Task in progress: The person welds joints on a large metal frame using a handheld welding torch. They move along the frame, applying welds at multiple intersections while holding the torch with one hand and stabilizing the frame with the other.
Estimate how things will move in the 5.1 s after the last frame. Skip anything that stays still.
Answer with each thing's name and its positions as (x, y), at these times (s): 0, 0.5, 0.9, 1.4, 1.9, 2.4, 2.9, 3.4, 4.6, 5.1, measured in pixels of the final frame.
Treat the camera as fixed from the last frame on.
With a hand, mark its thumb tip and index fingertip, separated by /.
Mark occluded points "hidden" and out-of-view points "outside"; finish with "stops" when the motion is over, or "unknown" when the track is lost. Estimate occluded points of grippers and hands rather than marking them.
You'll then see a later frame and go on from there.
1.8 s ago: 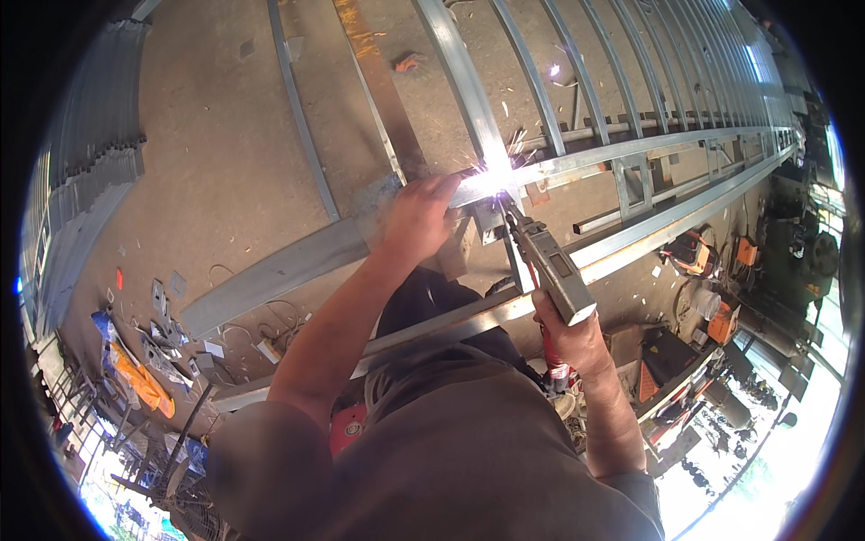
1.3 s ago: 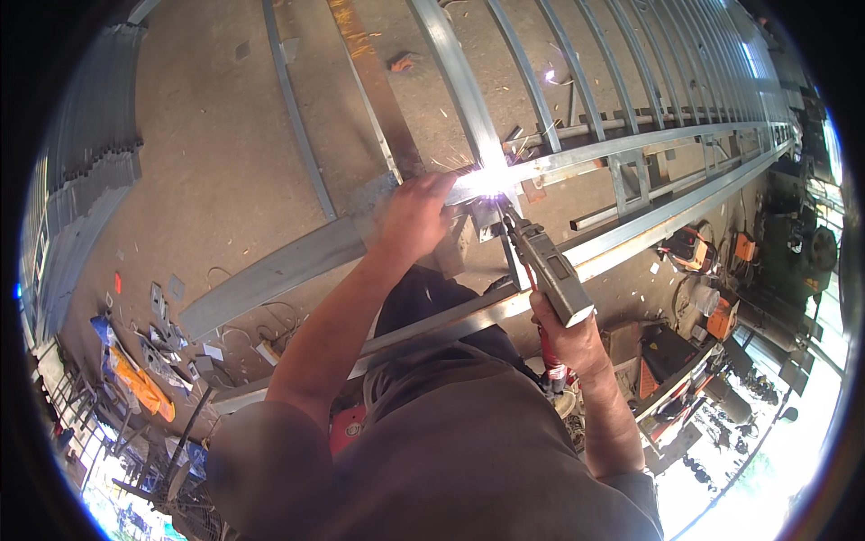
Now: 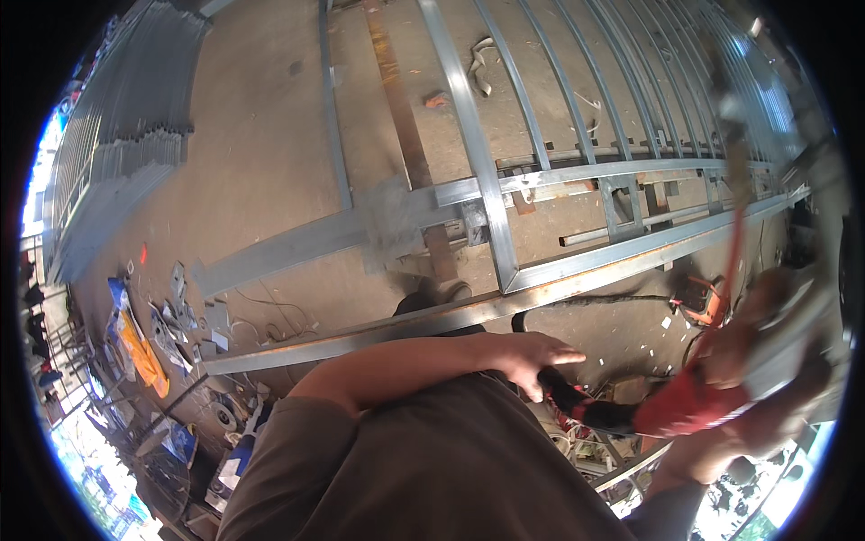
handheld welding torch with red-taped grip and cable: (757, 270) (458, 65) (436, 105) (426, 111) (433, 115) (425, 114) (423, 113) (421, 112) (744, 57) (841, 246)
left hand: (545, 392)/(575, 358) (671, 502)/(691, 481) (677, 471)/(701, 451) (717, 461)/(727, 449) (698, 485)/(713, 462) (719, 484)/(717, 475) (717, 483)/(715, 478) (710, 484)/(711, 478) (638, 358)/(631, 346) (648, 276)/(643, 241)
right hand: (758, 349)/(711, 254) (451, 60)/(501, 90) (420, 117)/(461, 128) (418, 124)/(455, 131) (424, 129)/(465, 136) (419, 131)/(458, 134) (418, 130)/(456, 134) (419, 131)/(456, 135) (773, 143)/(743, 109) (810, 202)/(797, 183)

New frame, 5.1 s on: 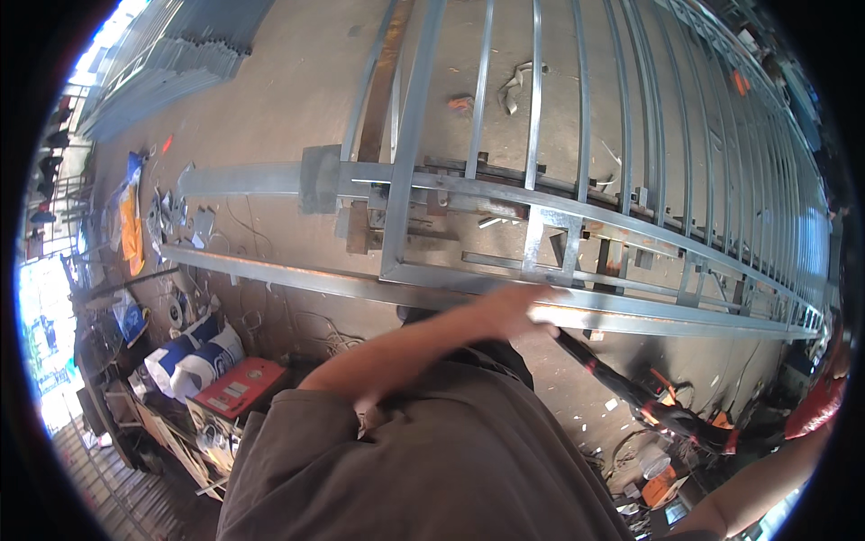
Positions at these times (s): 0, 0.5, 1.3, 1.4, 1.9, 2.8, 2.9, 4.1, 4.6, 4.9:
handheld welding torch with red-taped grip and cable: (819, 395) (624, 142) (547, 145) (547, 145) (548, 145) (550, 146) (550, 147) (587, 143) (605, 162) (602, 165)
left hand: (546, 329)/(560, 290) (473, 141)/(461, 136) (476, 145)/(466, 145) (476, 146)/(466, 145) (474, 146)/(466, 145) (474, 145)/(466, 145) (474, 146)/(466, 145) (468, 127)/(461, 126) (529, 160)/(518, 153) (532, 160)/(519, 154)
right hand: (795, 317)/(787, 290) (636, 158)/(630, 159) (553, 153)/(552, 165) (554, 154)/(553, 165) (555, 155)/(552, 166) (556, 156)/(553, 165) (556, 157)/(552, 166) (598, 150)/(589, 159) (617, 170)/(607, 179) (614, 171)/(602, 182)

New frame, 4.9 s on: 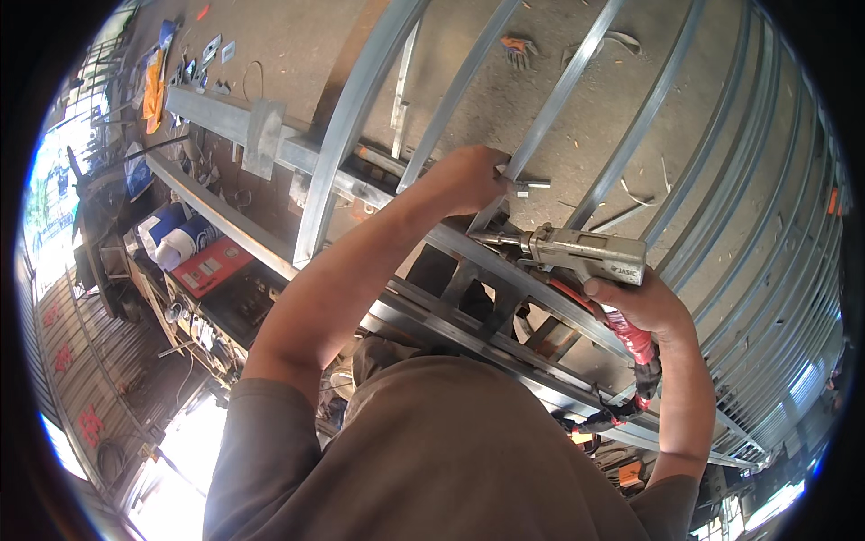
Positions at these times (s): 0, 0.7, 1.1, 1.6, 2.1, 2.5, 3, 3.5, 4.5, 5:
handheld welding torch with red-taped grip and cable: (589, 254) (589, 256) (593, 259) (599, 265) (636, 294) (625, 298) (622, 308) (640, 383) hidden hidden
left hand: (511, 189)/(506, 167) (504, 188)/(505, 165) (505, 189)/(503, 167) (482, 155)/(477, 144) outside outside (182, 491)/(193, 494) (228, 425)/(232, 413) outside (555, 415)/(551, 390)
right hand: (587, 286)/(582, 267) (585, 290)/(580, 274) (588, 292)/(584, 278) (597, 299)/(592, 281) (640, 314)/(636, 298) (633, 319)/(629, 308) (631, 325)/(623, 320) (635, 405)/(645, 386) unknown

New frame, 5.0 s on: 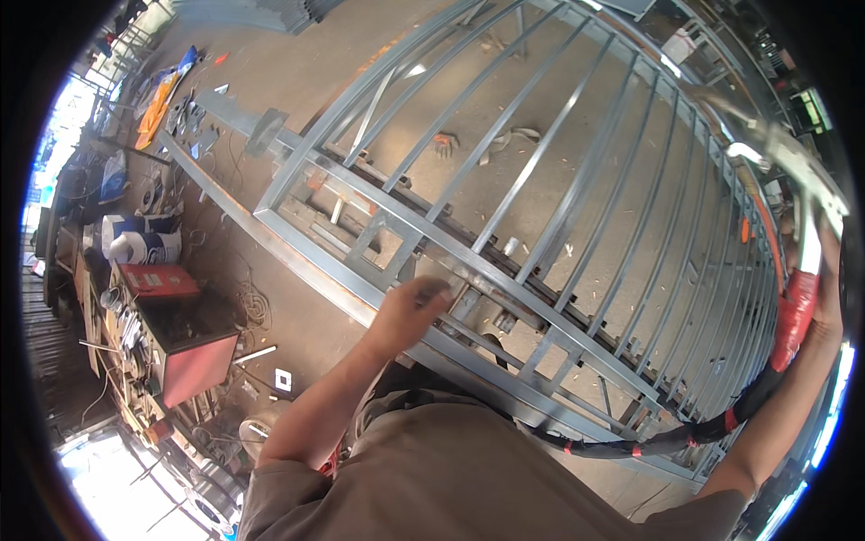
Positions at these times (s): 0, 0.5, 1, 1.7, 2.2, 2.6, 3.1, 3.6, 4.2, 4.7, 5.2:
handheld welding torch with red-taped grip and cable: (800, 176) (519, 211) (510, 217) (510, 219) (512, 217) (515, 217) (558, 246) (555, 256) (554, 253) (558, 257) (587, 266)
left hand: (448, 291)/(444, 283) (452, 189)/(449, 182) (452, 198)/(451, 192) (450, 196)/(447, 191) (454, 195)/(450, 191) (453, 196)/(454, 191) (492, 202)/(491, 194) (497, 227)/(495, 214) (498, 225)/(497, 213) (499, 225)/(496, 212) (512, 210)/(506, 195)
right hand: (812, 214)/(789, 211) (522, 221)/(521, 220) (510, 226)/(506, 229) (508, 231)/(503, 231) (510, 230)/(507, 230) (513, 230)/(510, 230) (561, 256)/(555, 257) (557, 267)/(551, 264) (557, 264)/(549, 261) (561, 268)/(554, 264) (590, 280)/(583, 277)

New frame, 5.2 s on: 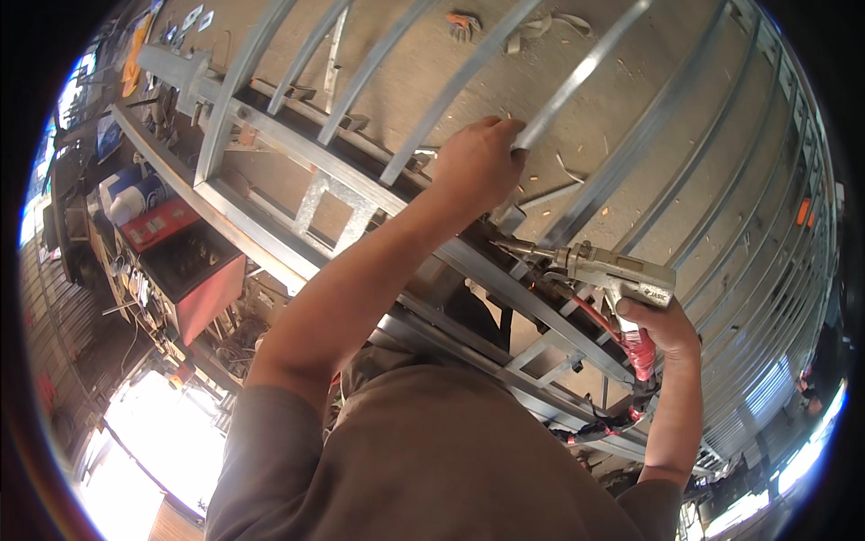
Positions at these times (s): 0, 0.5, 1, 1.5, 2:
handheld welding torch with red-taped grip and cable: (620, 275) (618, 300) (617, 302) (620, 305) (626, 308)
left hand: (525, 164)/(520, 134) (551, 229)/(548, 212) (544, 227)/(550, 208) (548, 226)/(547, 210) (542, 214)/(536, 191)
right hand: (615, 308)/(611, 282) (617, 329)/(614, 303) (615, 333)/(609, 303) (616, 334)/(612, 309) (627, 333)/(623, 313)

